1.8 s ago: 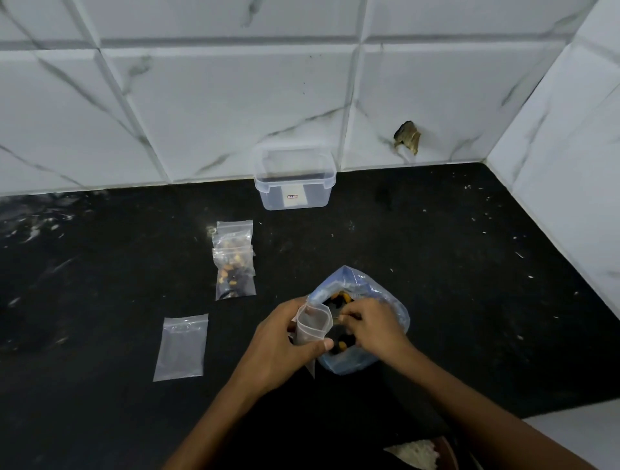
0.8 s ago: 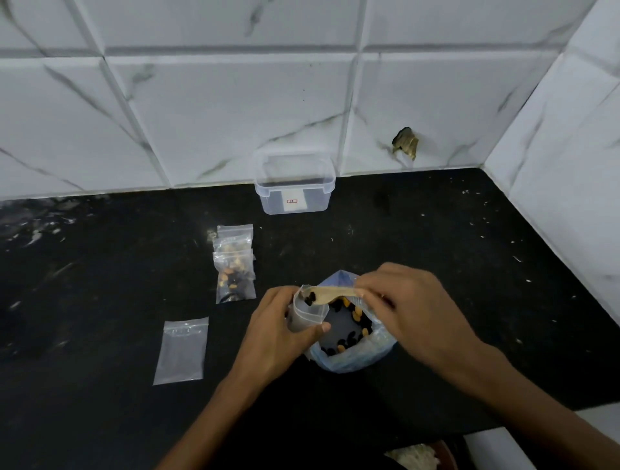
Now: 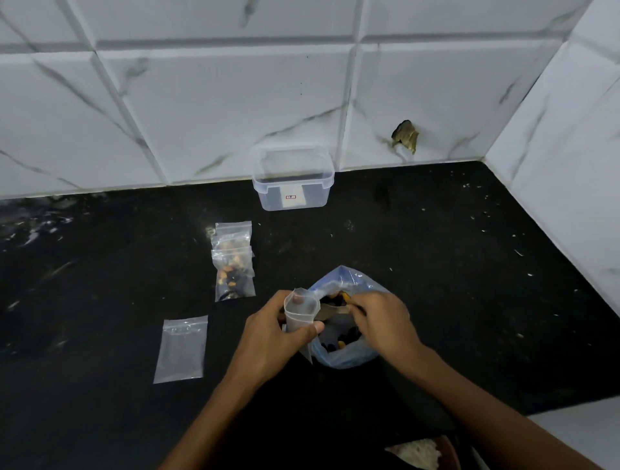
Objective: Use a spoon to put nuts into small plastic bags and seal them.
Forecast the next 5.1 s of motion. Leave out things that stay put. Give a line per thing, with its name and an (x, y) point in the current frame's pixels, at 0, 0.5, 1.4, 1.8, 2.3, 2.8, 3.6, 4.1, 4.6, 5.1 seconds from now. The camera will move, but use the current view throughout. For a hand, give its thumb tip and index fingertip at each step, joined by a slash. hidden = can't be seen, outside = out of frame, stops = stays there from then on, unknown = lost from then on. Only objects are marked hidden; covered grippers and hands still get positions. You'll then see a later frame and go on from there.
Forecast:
wooden spoon: (344, 309) (335, 321) (364, 294) (341, 291) (350, 274) (367, 323) (355, 326) stops
small clear zip bag: (301, 316) (306, 319) (299, 315) (308, 306) (302, 301) (292, 300) (299, 299) (255, 317) (228, 310) (233, 295)
left hand: (321, 325)/(313, 299) (326, 328)/(318, 301) (320, 326)/(310, 300) (328, 316)/(316, 287) (324, 305)/(312, 280) (317, 305)/(302, 279) (300, 304)/(296, 282) (241, 303)/(249, 301) (206, 296)/(209, 296) (210, 281)/(216, 283)
right hand: (350, 303)/(345, 309) (340, 316)/(335, 326) (388, 290)/(377, 294) (356, 305)/(350, 298) (378, 281)/(370, 269) (374, 323)/(369, 324) (315, 285)/(306, 287) (254, 300)/(247, 301) (233, 294)/(232, 297) (245, 279)/(242, 280)

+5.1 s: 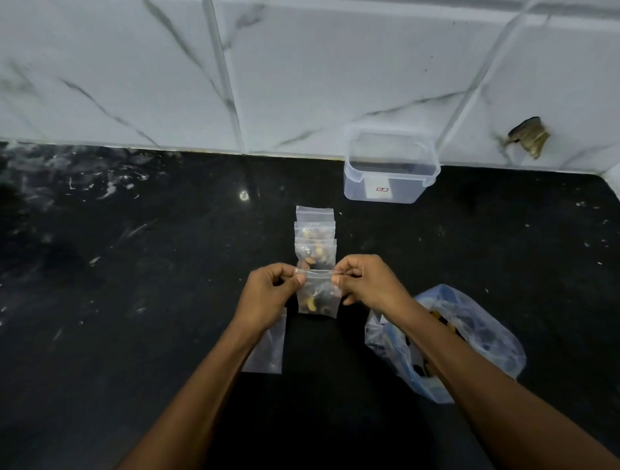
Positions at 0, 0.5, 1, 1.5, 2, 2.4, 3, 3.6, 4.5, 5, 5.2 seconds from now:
wooden spoon: (470, 364) (470, 364) (470, 364) (470, 364) (470, 364) (470, 364) (470, 364) (470, 364) (482, 342) (473, 360) (458, 367)
small clear zip bag: (318, 293) (316, 286) (314, 280) (319, 286) stops
small clear zip bag: (267, 346) (267, 346) (260, 341) (260, 347) (345, 344) (458, 337) (480, 374) (507, 347) (449, 384) stops
left hand: (300, 276)/(305, 279) (296, 260)/(299, 261) (238, 309)/(240, 308) (249, 342)/(250, 354) (320, 323)/(321, 327) (461, 321)/(449, 337) (450, 340)/(453, 354) (532, 376)/(488, 283) (458, 406)/(454, 339) (458, 407)/(450, 340) (461, 408)/(455, 346)
right hand: (334, 279)/(333, 280) (332, 264)/(330, 263) (309, 293)/(307, 300) (283, 343)/(277, 347) (356, 320)/(348, 310) (460, 326)/(460, 335) (482, 352)/(482, 360) (506, 316)/(511, 323) (492, 349)/(480, 327) (480, 344)/(467, 346) (463, 353)/(452, 360)

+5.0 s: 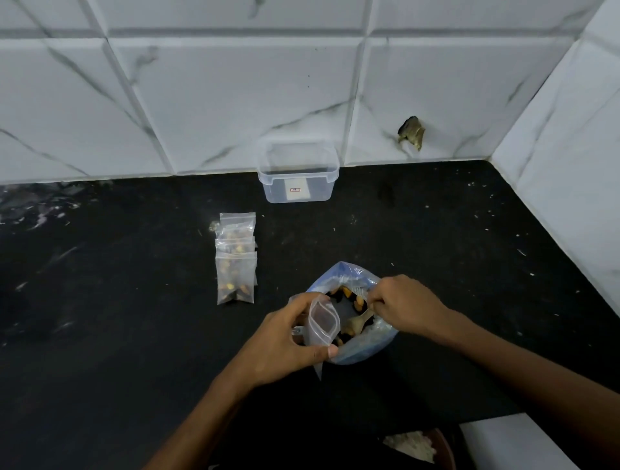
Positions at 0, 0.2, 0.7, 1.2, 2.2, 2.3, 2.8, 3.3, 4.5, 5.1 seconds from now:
wooden spoon: (366, 317) (355, 326) (360, 302) (384, 265) (377, 303) (363, 304) (337, 306) (370, 280) (355, 313) (332, 313)
small clear zip bag: (322, 328) (324, 329) (317, 317) (321, 294) (307, 295) (309, 298) (310, 303) (310, 296) (302, 297) (304, 300)
left hand: (336, 350)/(331, 297) (339, 350)/(334, 301) (338, 335)/(329, 291) (344, 310)/(329, 269) (326, 308)/(315, 271) (327, 312)/(318, 275) (327, 317)/(318, 281) (329, 310)/(316, 272) (322, 309)/(311, 275) (322, 312)/(313, 278)
right hand: (373, 303)/(365, 308) (361, 314)/(354, 323) (371, 295)/(363, 303) (407, 259)/(396, 263) (385, 298)/(379, 308) (372, 300)/(363, 304) (344, 298)/(336, 302) (397, 275)/(384, 279) (362, 305)/(360, 318) (338, 304)/(330, 305)

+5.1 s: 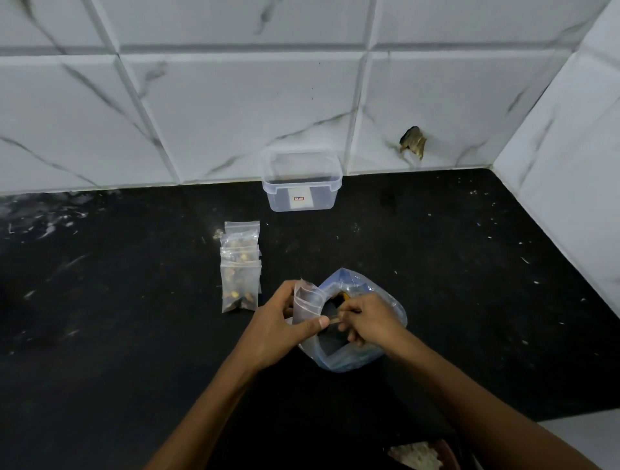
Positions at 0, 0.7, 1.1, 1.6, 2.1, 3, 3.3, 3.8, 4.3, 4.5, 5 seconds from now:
wooden spoon: (336, 321) (372, 280) (342, 279) (382, 305) (331, 316) (345, 309) (356, 306) (362, 263) (353, 262) (384, 284) (353, 315)
small clear zip bag: (308, 308) (309, 300) (320, 291) (304, 305) (305, 302) (306, 303) (304, 302) (315, 290) (306, 286) (297, 290) (307, 296)
left hand: (326, 320)/(317, 286) (328, 313)/(316, 275) (340, 302)/(328, 269) (325, 316)/(312, 283) (324, 310)/(314, 280) (324, 313)/(314, 281) (323, 313)/(312, 280) (335, 300)/(321, 265) (328, 292)/(313, 261) (318, 296)/(305, 269) (326, 305)/(317, 277)
right hand: (342, 312)/(334, 314) (397, 275)/(384, 277) (362, 308)/(357, 301) (392, 296)/(389, 307) (329, 318)/(321, 314) (355, 305)/(345, 305) (373, 303)/(362, 303) (391, 252)/(376, 258) (369, 264)/(363, 266) (393, 276)/(388, 282) (364, 308)/(362, 315)

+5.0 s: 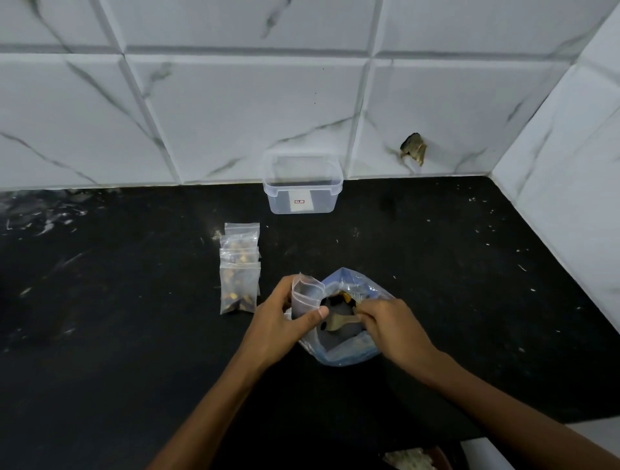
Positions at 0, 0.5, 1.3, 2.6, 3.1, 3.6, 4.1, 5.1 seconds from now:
wooden spoon: (353, 319) (337, 322) (358, 305) (370, 321) (356, 326) stops
small clear zip bag: (306, 299) (314, 307) (304, 298) (293, 281) (310, 278) (289, 274) (247, 328) (235, 312)
left hand: (325, 308)/(317, 280) (331, 318)/(324, 287) (324, 306)/(314, 279) (316, 288)/(295, 259) (335, 290)/(311, 255) (273, 258)/(280, 254) (240, 313)/(246, 315) (222, 293)/(222, 291)
right hand: (363, 312)/(361, 319) (340, 314)/(335, 320) (378, 301)/(369, 304) (378, 316)/(371, 316) (322, 291)/(326, 278) (304, 256)/(298, 253) (251, 311)/(248, 316) (247, 293)/(247, 289)

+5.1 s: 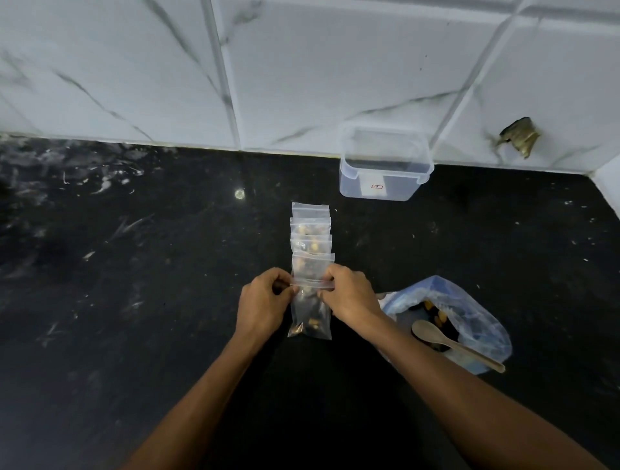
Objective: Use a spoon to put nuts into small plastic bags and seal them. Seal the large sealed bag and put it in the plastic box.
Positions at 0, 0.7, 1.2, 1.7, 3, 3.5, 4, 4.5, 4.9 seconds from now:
wooden spoon: (455, 345) (455, 345) (471, 358) (487, 356) (431, 422) stops
large blue-rimmed zip bag of nuts: (446, 324) (446, 324) (447, 344) (446, 341) (444, 336) (440, 326) (455, 323) (460, 310) (458, 321)
small clear zip bag: (311, 309) (335, 325) stops
left hand: (295, 285)/(296, 283) (335, 290)/(341, 293) (383, 318)/(383, 316) (386, 321)/(378, 311) (393, 315)/(382, 311) (406, 308)/(394, 305) (404, 310)/(398, 304) (407, 282)/(405, 288) (393, 283)/(390, 293)
right hand: (321, 288)/(320, 282) (439, 285)/(439, 273) (482, 359)/(483, 345) (517, 364)/(510, 360) (495, 339)/(493, 336) (487, 313)/(482, 307) (503, 322)/(491, 307) (512, 305)/(503, 299) (526, 295)/(529, 294)

